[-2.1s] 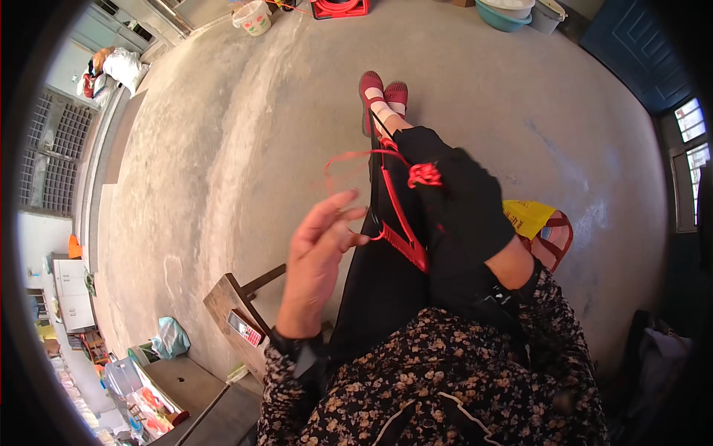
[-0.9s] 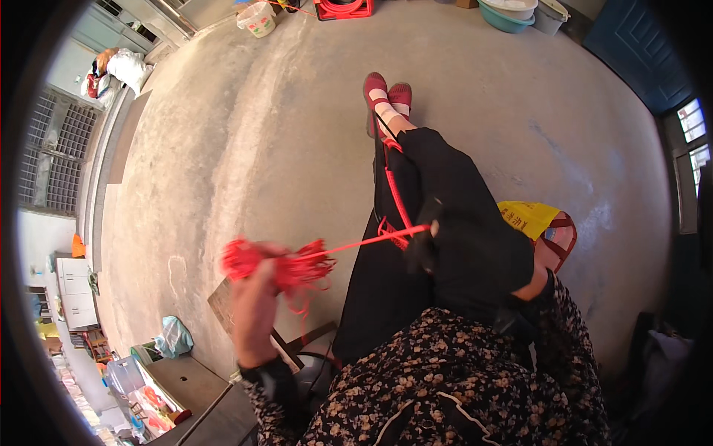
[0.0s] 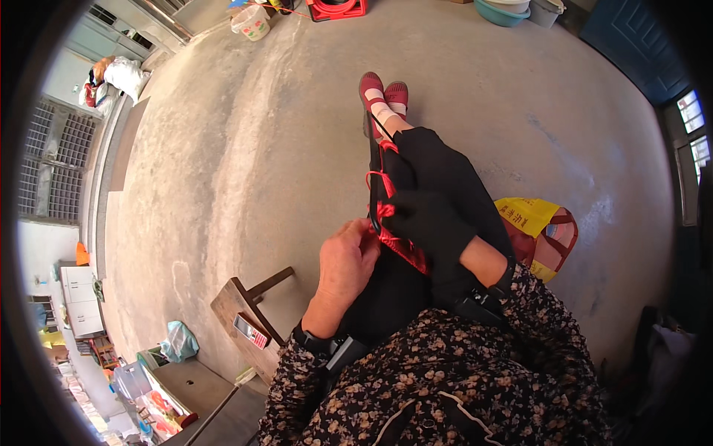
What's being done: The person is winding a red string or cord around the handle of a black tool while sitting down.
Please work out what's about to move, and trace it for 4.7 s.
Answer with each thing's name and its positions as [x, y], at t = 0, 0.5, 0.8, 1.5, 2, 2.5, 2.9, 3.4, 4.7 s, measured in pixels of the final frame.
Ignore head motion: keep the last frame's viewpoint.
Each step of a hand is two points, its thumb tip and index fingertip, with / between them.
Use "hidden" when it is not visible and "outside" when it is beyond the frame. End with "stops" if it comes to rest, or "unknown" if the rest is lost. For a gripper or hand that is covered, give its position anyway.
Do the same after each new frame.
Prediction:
bundle of red cord: [388, 216] [543, 287] [403, 239] [468, 174] [339, 220] [277, 295] [359, 241] [272, 256] [563, 257]
left hand: [370, 238]/[371, 224] [298, 246]/[341, 238] [326, 282]/[346, 280] [308, 245]/[329, 234] [332, 222]/[338, 208] [265, 270]/[273, 273] [393, 244]/[381, 239] [250, 234]/[255, 228] [350, 254]/[398, 262]
right hand: [398, 225]/[385, 192] [504, 221]/[481, 203] [394, 254]/[404, 231] [468, 157]/[463, 132] [422, 185]/[419, 130] [386, 270]/[378, 254] [431, 281]/[425, 274] [425, 211]/[419, 211] [437, 325]/[435, 300]

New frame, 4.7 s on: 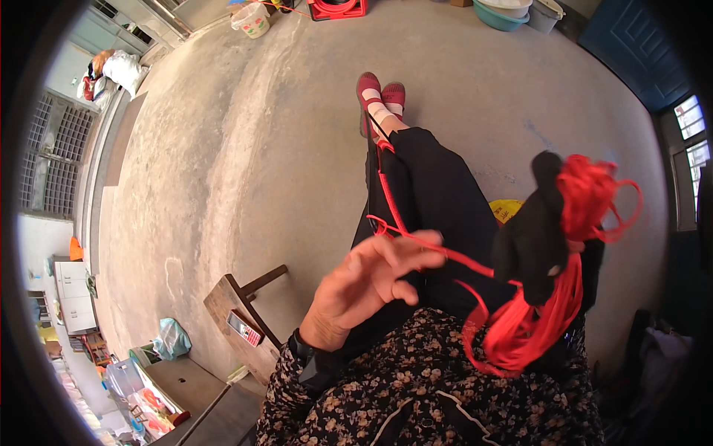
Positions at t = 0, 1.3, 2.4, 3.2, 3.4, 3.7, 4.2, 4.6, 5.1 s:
bundle of red cord: [557, 262] [381, 277] [494, 160] [325, 224] [240, 278] [159, 358] [377, 235] [289, 216] [401, 217]
left hand: [356, 253]/[402, 262] [351, 251]/[354, 252] [330, 249]/[356, 231] [310, 223]/[309, 210] [204, 275]/[222, 244] [123, 346]/[136, 335] [402, 247]/[384, 229] [317, 222]/[309, 203] [392, 243]/[389, 222]
right hand: [434, 325]/[432, 300] [400, 275]/[403, 268] [430, 222]/[427, 195] [422, 208]/[422, 164] [427, 199]/[420, 162] [392, 258]/[384, 252] [473, 263]/[462, 262] [456, 185]/[453, 167] [405, 231]/[408, 218]

